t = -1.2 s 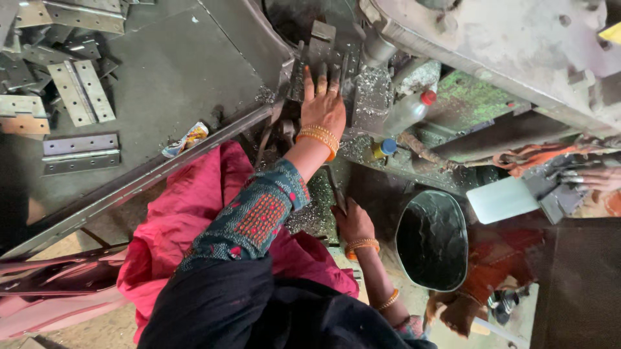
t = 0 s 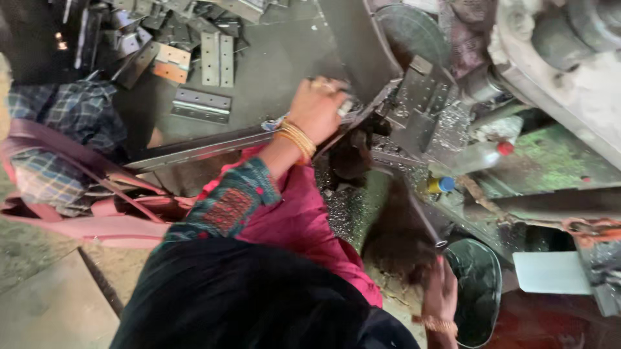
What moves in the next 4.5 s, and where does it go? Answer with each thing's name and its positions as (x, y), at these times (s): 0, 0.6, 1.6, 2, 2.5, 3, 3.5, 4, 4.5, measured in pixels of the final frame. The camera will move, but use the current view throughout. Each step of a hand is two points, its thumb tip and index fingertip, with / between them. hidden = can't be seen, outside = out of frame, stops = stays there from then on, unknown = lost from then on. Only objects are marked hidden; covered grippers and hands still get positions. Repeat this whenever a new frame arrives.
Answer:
metal lever handle: (423, 215) (423, 215) (421, 178) (417, 179) (426, 185) (429, 191) (415, 207) (418, 201) hidden
steel hinge: (343, 103) (266, 87) (292, 72) stops
pale steel hinge: (217, 59) (217, 59) (217, 59) (217, 59) (267, 72) (297, 98) stops
shiny steel hinge: (172, 63) (172, 63) (196, 51) (180, 62) (261, 82) (325, 98) stops
folded steel hinge: hidden hidden hidden hidden (201, 81) (230, 94) (256, 106) (259, 82) (413, 169)
left hand: (337, 105)/(341, 95) (248, 100)/(251, 82) (198, 58)/(163, 38) (182, 73)/(130, 45) (260, 79)/(244, 63) (274, 82)/(277, 72) (234, 109)/(244, 100) (264, 98)/(263, 81) (410, 180)/(408, 163)
right hand: (438, 262)/(427, 255) (395, 323)/(390, 322) (465, 192)/(454, 180) (461, 200)/(449, 186) (454, 202)/(445, 187) (446, 219)/(438, 201) (428, 236)/(423, 218) (395, 210)/(404, 187) (402, 192)/(418, 172)

